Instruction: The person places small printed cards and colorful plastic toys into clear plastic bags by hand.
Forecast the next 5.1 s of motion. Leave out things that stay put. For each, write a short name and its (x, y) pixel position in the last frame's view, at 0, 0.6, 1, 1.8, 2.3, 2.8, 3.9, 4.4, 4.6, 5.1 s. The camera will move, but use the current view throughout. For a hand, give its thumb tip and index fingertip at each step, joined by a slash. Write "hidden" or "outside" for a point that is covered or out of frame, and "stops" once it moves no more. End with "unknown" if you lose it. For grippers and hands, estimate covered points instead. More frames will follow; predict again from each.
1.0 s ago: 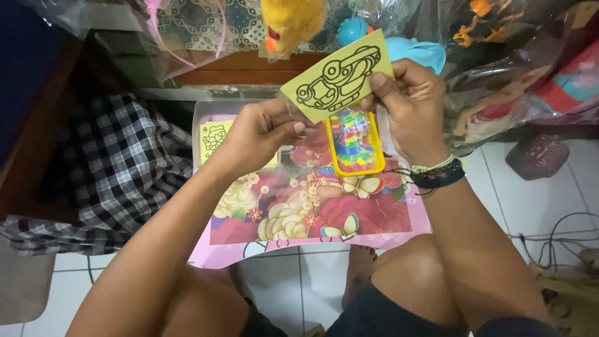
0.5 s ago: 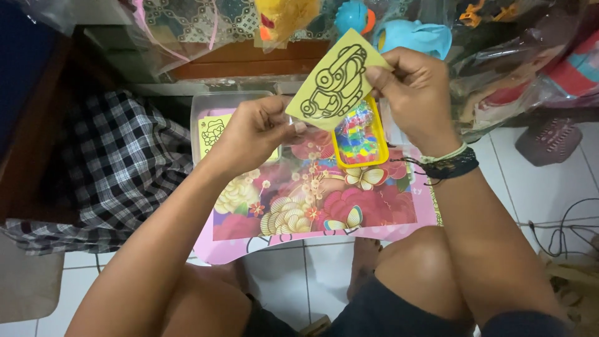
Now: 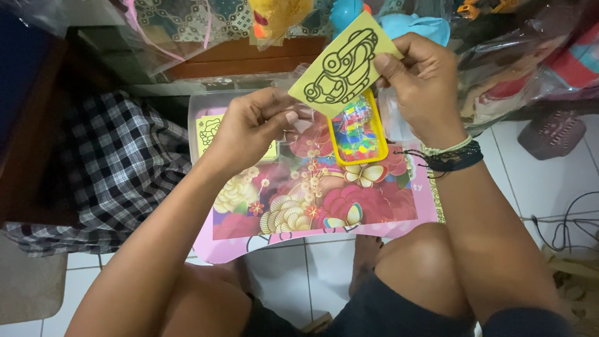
yellow card with car drawing: (343, 66) (302, 113) (290, 126) (277, 128) (256, 108) (268, 105) (296, 124) (294, 127) stops
clear plastic bag: (294, 126) (298, 121) (293, 117) (282, 118) (258, 96) (271, 90) (306, 110) (303, 116) stops
bunch of small colorful plastic pieces: hidden hidden hidden hidden hidden hidden (338, 96) (321, 108) (317, 117) (310, 133)
left hand: (294, 117)/(301, 108) (295, 119)/(298, 114) (292, 116)/(295, 109) (271, 138)/(273, 129) (260, 120)/(256, 111) (271, 114)/(265, 107) (287, 135)/(291, 118) (291, 141)/(291, 130) (294, 143)/(293, 132) (295, 146)/(294, 134)
right hand: (378, 60)/(378, 61) (338, 99)/(336, 101) (317, 110)/(316, 106) (309, 125)/(315, 120) (359, 142)/(351, 131) (372, 133)/(366, 134) (353, 87)/(352, 87) (328, 107)/(321, 86) (325, 109)/(322, 108) (322, 102)/(319, 108)

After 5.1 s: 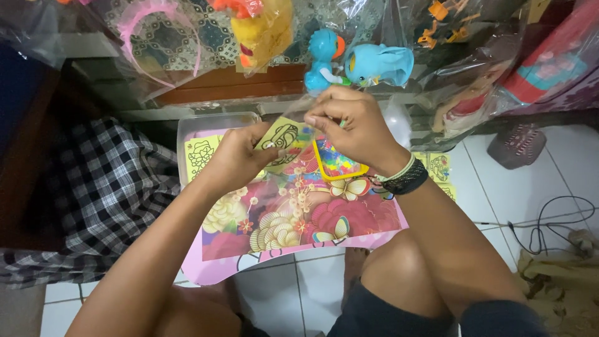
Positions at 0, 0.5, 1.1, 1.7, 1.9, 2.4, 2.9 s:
yellow card with car drawing: (285, 142) (284, 147) (243, 121) (250, 123) (249, 125) (246, 125) (240, 121)
clear plastic bag: (291, 132) (289, 136) (245, 105) (251, 105) (250, 106) (247, 107) (241, 102)
bunch of small colorful plastic pieces: (298, 145) (280, 168) (243, 141) (250, 144) (249, 145) (246, 146) (241, 143)
left hand: (283, 158)/(282, 146) (289, 163)/(283, 149) (245, 120)/(240, 112) (251, 123)/(248, 119) (252, 124)/(249, 121) (246, 124)/(242, 122) (236, 121)/(236, 113)
right hand: (309, 117)/(306, 123) (305, 122)/(302, 128) (304, 118)/(301, 117) (288, 146)/(281, 143) (287, 146)/(285, 147) (287, 149)/(284, 149) (298, 145)/(294, 144)

